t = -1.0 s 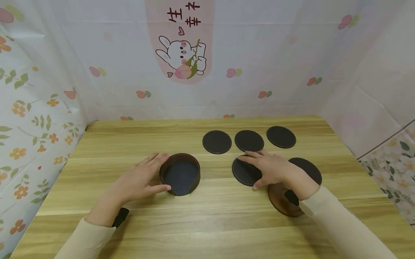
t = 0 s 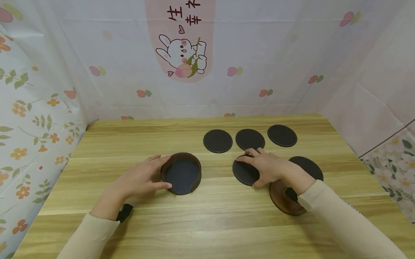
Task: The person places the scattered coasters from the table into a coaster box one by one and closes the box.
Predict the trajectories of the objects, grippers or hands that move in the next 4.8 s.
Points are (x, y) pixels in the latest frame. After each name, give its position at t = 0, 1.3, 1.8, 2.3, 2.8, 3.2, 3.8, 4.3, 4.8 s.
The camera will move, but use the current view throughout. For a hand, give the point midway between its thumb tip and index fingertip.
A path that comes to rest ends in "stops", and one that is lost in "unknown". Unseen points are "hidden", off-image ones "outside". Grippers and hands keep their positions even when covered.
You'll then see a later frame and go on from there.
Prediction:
round black coaster: (248, 170) (235, 168) (217, 168) (198, 169) (183, 168) (178, 169) (177, 171) (179, 175) (181, 175)
right hand: (246, 174) (233, 170) (216, 171) (197, 173) (183, 172) (177, 174) (177, 175) (178, 176) (189, 169)

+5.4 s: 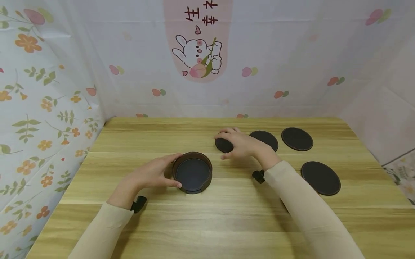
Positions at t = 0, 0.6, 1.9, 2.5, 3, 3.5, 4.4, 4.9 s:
round black coaster: (227, 142) (228, 142) (228, 145) (227, 147) (217, 150) (203, 160) (190, 169) (189, 170)
right hand: (219, 148) (225, 145) (225, 147) (224, 150) (215, 154) (202, 165) (188, 175) (187, 177)

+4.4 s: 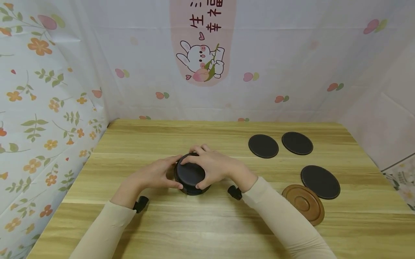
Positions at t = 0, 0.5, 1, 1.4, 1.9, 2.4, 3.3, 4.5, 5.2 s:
right hand: (190, 176) (189, 178) (189, 178) (195, 175) (211, 165) (228, 158) (249, 146) (255, 148) (254, 150)

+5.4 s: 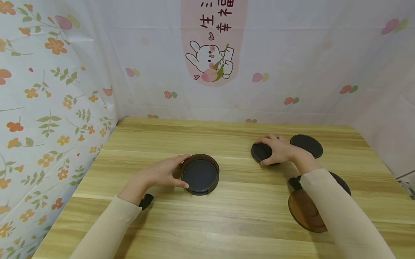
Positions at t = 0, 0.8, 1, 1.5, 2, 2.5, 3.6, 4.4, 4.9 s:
round black coaster: (265, 151) (248, 154) (243, 155) (229, 159) (212, 165) (200, 171) (195, 172) (199, 174) (199, 174)
right hand: (260, 152) (244, 156) (239, 158) (224, 165) (209, 171) (197, 177) (192, 178) (208, 172) (229, 163)

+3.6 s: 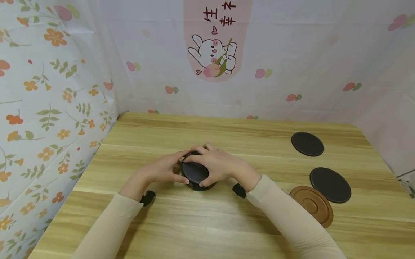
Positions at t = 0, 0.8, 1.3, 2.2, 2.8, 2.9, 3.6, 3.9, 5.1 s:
round black coaster: (330, 185) (330, 185) (330, 185) (330, 185) (330, 185) (330, 185) (330, 185) (317, 182) (322, 184)
right hand: (193, 174) (209, 168) (230, 159) (274, 157) (305, 162) (310, 164) (325, 177) (324, 181) (324, 184)

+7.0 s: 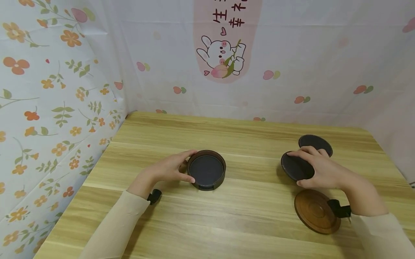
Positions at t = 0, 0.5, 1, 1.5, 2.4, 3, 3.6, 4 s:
round black coaster: (299, 167) (278, 161) (258, 159) (240, 160) (210, 164) (204, 167) (204, 170) (206, 170)
right hand: (295, 169) (275, 163) (256, 162) (237, 163) (208, 169) (203, 171) (202, 174) (208, 171)

